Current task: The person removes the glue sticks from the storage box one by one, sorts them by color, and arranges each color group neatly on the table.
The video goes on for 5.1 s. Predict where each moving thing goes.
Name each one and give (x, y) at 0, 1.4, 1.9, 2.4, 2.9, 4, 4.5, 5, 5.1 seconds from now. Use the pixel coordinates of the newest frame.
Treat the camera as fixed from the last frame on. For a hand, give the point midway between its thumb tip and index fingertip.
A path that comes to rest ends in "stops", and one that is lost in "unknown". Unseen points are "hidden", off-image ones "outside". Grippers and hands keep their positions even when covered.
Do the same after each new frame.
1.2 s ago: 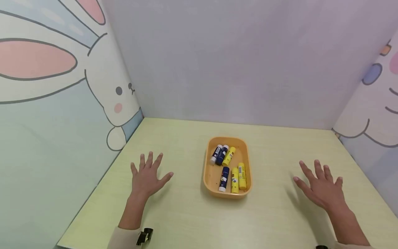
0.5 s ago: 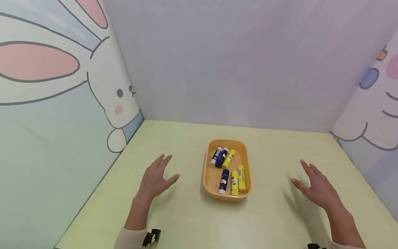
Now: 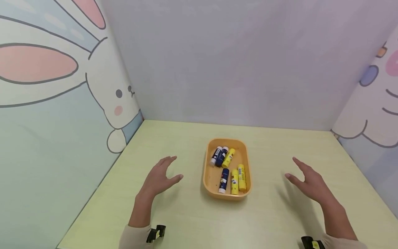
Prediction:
left hand: (178, 169) (199, 177) (205, 179) (210, 179) stops
right hand: (294, 168) (271, 160) (265, 156) (258, 152) (250, 149) (239, 149) (231, 152) stops

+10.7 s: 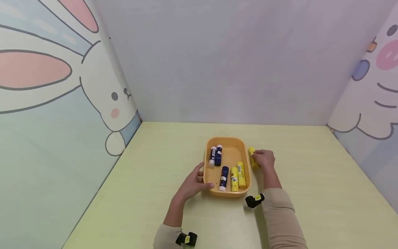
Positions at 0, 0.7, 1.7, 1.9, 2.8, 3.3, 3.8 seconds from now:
right hand: (256, 155) (258, 155) (260, 155) (260, 154) (255, 144) (245, 144) (233, 145)

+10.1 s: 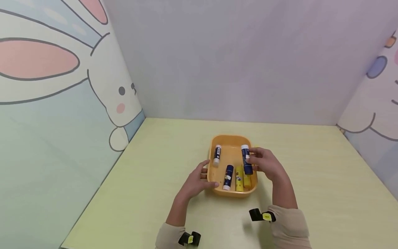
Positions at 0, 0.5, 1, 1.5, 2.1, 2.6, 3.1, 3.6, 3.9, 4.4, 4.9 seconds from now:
navy blue glue stick: (247, 160) (255, 164) (260, 166) (263, 171) (266, 178) (265, 184) stops
right hand: (250, 155) (257, 159) (263, 161) (266, 167) (269, 176) (268, 182) (267, 181) (267, 180) (269, 178) (269, 171) (265, 160)

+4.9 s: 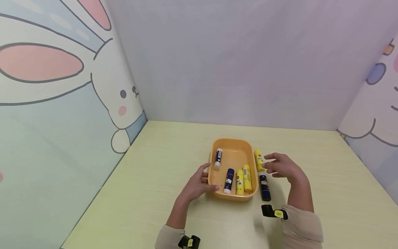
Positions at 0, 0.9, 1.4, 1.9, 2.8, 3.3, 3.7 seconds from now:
right hand: (266, 164) (253, 155) (243, 152) (235, 151) (224, 148) (224, 151) (221, 154)

